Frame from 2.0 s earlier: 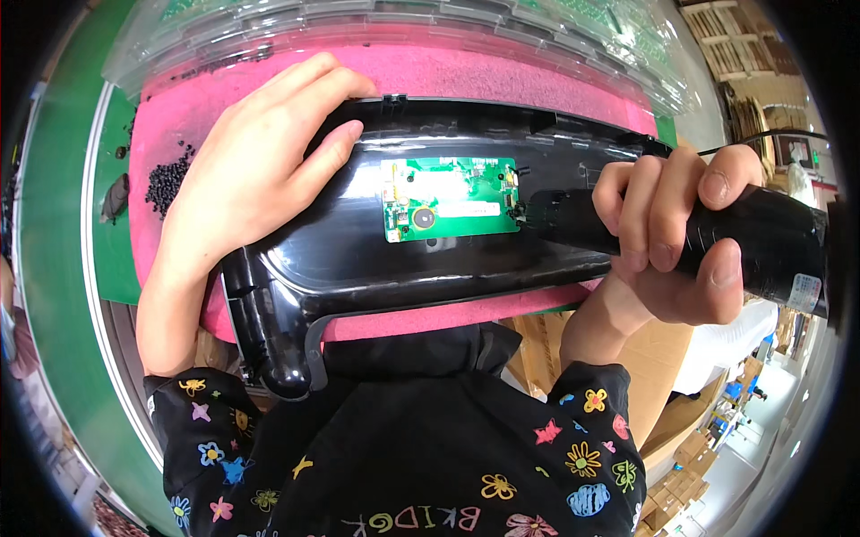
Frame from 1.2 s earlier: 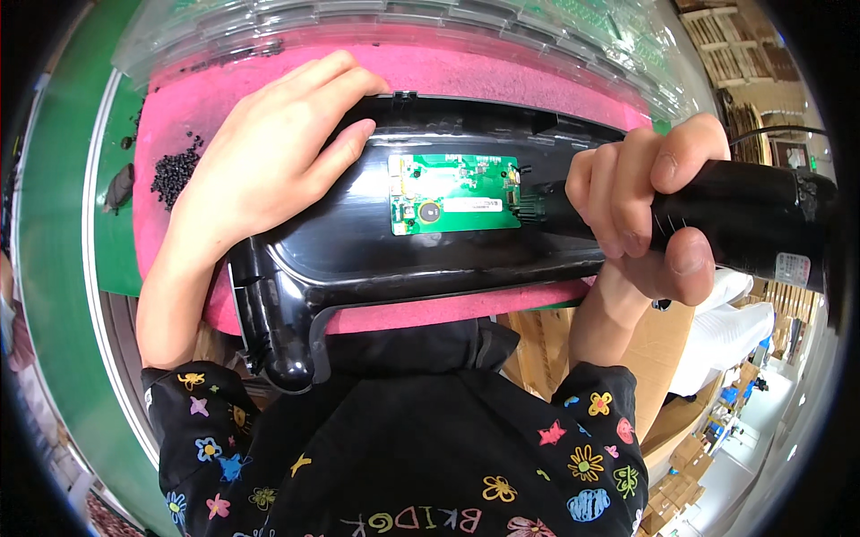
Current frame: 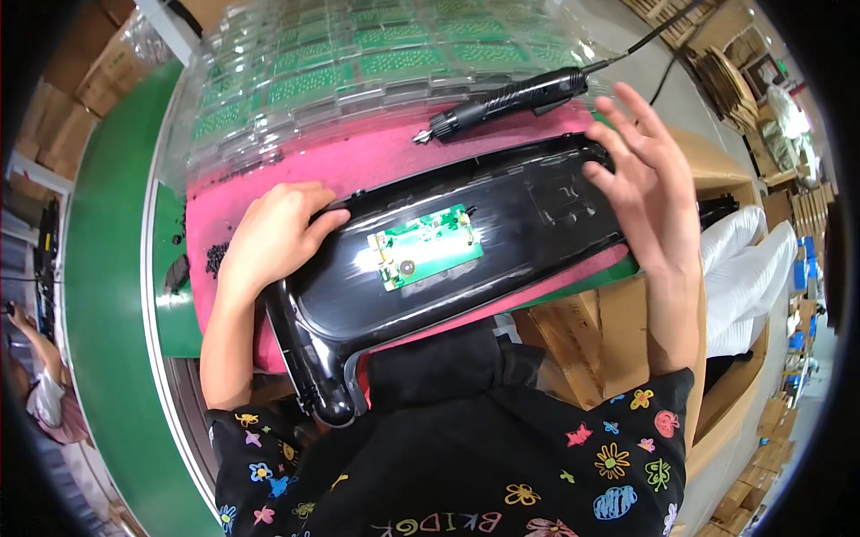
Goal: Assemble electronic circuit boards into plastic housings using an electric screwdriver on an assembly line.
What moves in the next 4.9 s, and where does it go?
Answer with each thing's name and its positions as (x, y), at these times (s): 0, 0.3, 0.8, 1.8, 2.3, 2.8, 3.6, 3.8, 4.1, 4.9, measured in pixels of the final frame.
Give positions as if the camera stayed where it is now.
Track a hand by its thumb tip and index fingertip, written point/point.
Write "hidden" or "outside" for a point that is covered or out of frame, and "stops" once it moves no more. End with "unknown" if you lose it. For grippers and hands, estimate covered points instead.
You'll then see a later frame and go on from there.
black plastic housing with circuit board: (450, 246) (448, 226) (84, 344) (85, 429) stops
clear plastic tray: (383, 64) (383, 64) (383, 64) outside hidden hidden (759, 376) (713, 414) (646, 527) (632, 531)
left hand: (340, 213)/(329, 206) (217, 262)/(211, 240) (107, 402)/(104, 383) (129, 420)/(117, 426) unknown
right hand: (640, 127)/(619, 96) (770, 167)/(772, 142) (506, 71)/(500, 30) unknown

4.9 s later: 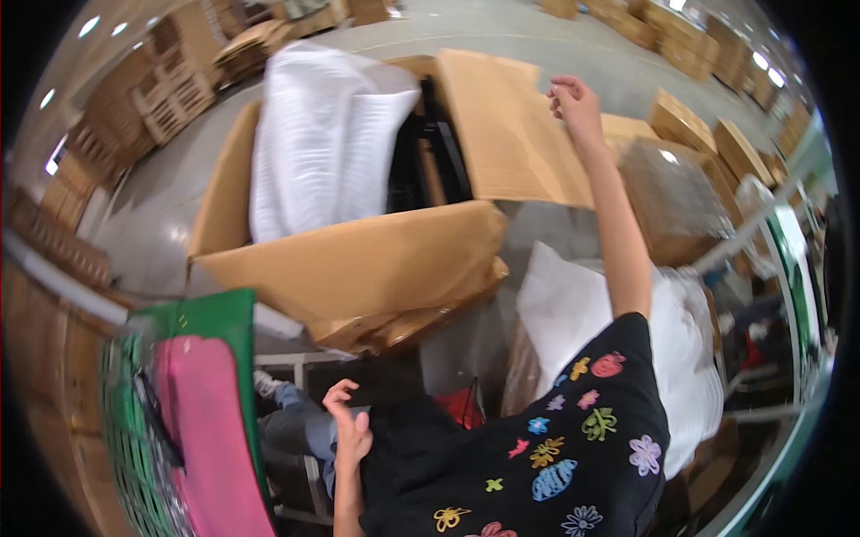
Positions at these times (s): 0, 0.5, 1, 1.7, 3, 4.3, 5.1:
black plastic housing: hidden hidden (462, 102) (258, 402) (241, 475) stops
green circuit board: (147, 473) (147, 473) (147, 473) (147, 473) (161, 510) (212, 495) (216, 500)
left hand: (366, 414)/(348, 392) (361, 413)/(351, 407) (353, 414)/(353, 411) (271, 517)/(272, 517) (187, 525)/(166, 519) (247, 518)/(213, 504) (251, 522)/(218, 508)
right hand: (554, 90)/(550, 83) (467, 171)/(477, 164) (469, 93)/(484, 98) (293, 458)/(283, 442) (157, 480)/(150, 494) (228, 453)/(200, 454) (231, 457)/(204, 459)

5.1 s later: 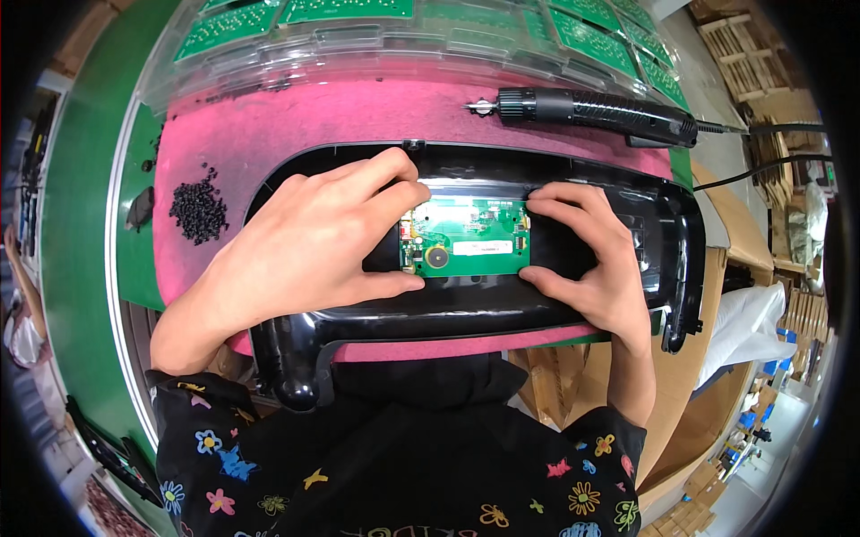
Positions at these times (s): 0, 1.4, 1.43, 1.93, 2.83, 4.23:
black electric screwdriver: (591, 114) (655, 104) (664, 116) (668, 241) (665, 367) (688, 238)
left hand: (394, 272)/(418, 195) (423, 225)/(416, 169) (424, 219)/(416, 162) (419, 277)/(420, 252) (425, 251)/(436, 233) (415, 259)/(420, 238)
right hand: (536, 270)/(540, 208) (720, 45)/(666, 6) (747, 69)/(693, 20) (802, 271)/(756, 139) unknown

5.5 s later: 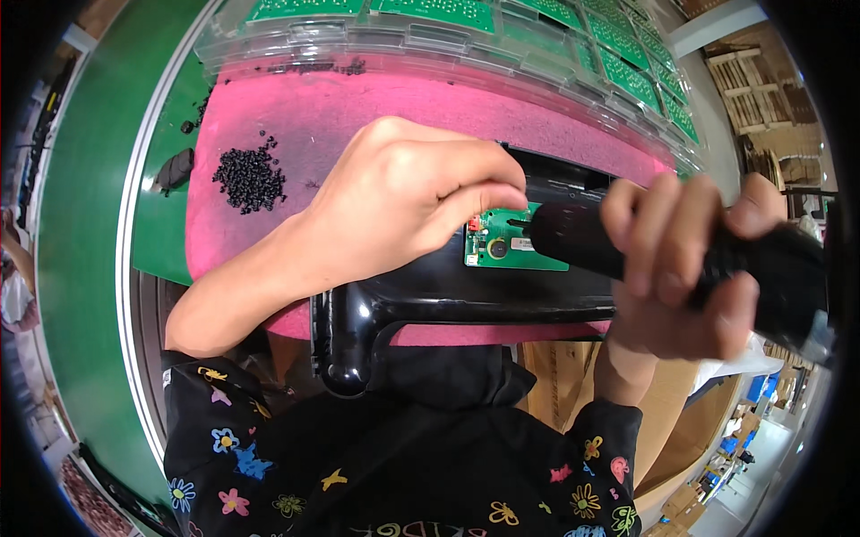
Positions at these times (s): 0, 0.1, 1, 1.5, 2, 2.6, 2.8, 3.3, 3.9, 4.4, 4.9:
black electric screwdriver: (679, 262) (664, 236) (637, 192) (655, 245) (674, 270) (649, 270) (638, 299) (670, 279) (687, 307) (701, 326) (705, 286)
left hand: (495, 195)/(500, 187) (498, 172)/(486, 169) (474, 188)/(475, 171) (479, 224)/(475, 204) (480, 233)/(479, 218) (492, 211)/(448, 203) (500, 202)/(464, 192) (479, 216)/(488, 188) (490, 248)/(501, 231) (492, 277)/(516, 232) (467, 214)/(484, 178)
right hand: (749, 335)/(754, 214) (693, 252)/(685, 161) (604, 192)/(593, 108) (733, 290)/(715, 184) (765, 360)/(773, 237) (662, 301)/(660, 202) (602, 387)/(630, 255) (589, 376)/(592, 248) (763, 413)/(789, 306) (754, 429)/(789, 330) (720, 290)/(723, 228)

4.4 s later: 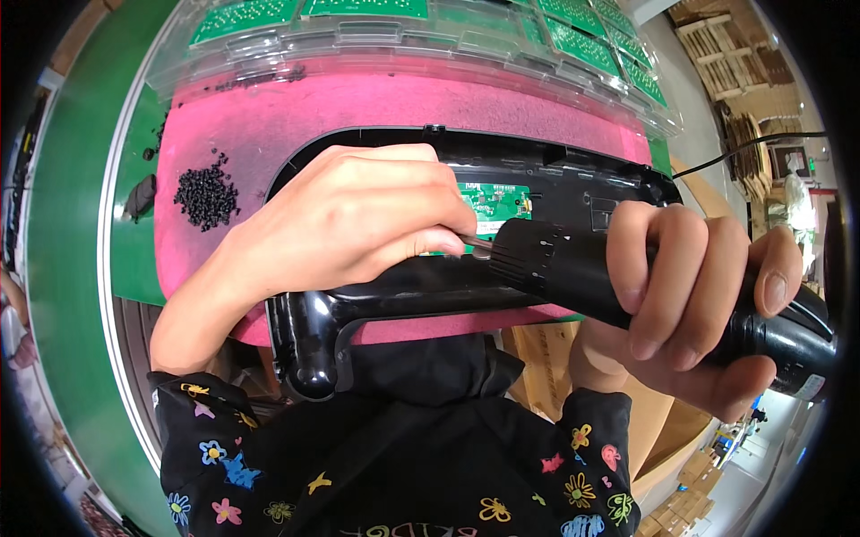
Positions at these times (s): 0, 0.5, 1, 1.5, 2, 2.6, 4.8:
black electric screwdriver: (665, 293) (677, 246) (659, 242) (681, 207) (592, 116) stops
black plastic housing: (477, 235) (477, 235) (471, 234) (477, 229) (486, 237) (562, 239) hidden
left hand: (440, 265)/(456, 216) (400, 204)/(405, 164) (408, 259)/(459, 179) (410, 258)/(452, 192) (434, 239)/(455, 191) (382, 202)/(386, 176) (29, 234)/(27, 235)
right hand: (750, 409)/(783, 285) (693, 247)/(689, 179) (660, 303)/(654, 211) (686, 214)/(656, 165) (732, 242)/(722, 185) unknown

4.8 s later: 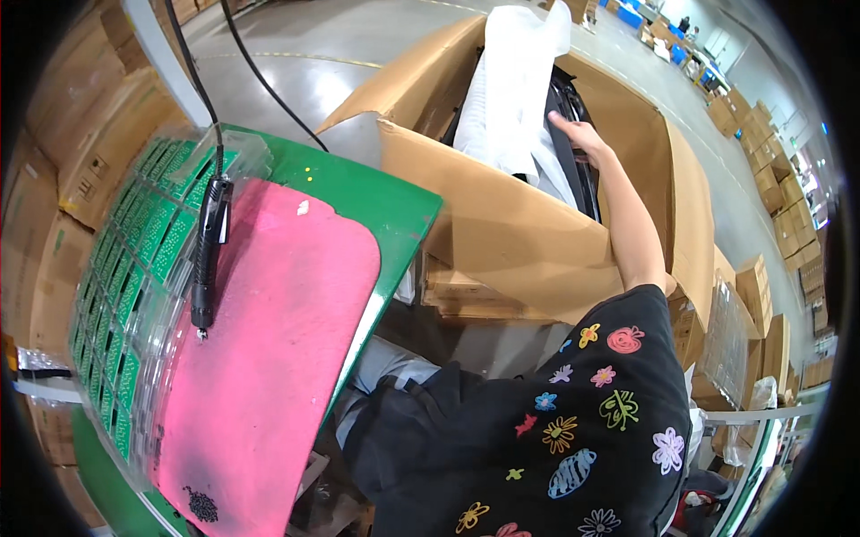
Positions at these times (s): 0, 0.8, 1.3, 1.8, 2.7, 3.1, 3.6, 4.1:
black plastic housing: (571, 141) (641, 83) (331, 352) (284, 364) (289, 375) stops
green circuit board: (172, 242) (172, 242) (172, 242) (172, 242) (177, 402) (202, 376) (296, 440) (263, 405)
left hand: outside (465, 392)/(404, 351) (238, 488)/(226, 448) (220, 401)/(195, 386) (183, 433)/(165, 389) (219, 435)/(168, 388) (283, 475)/(251, 427) (271, 454)/(232, 412)

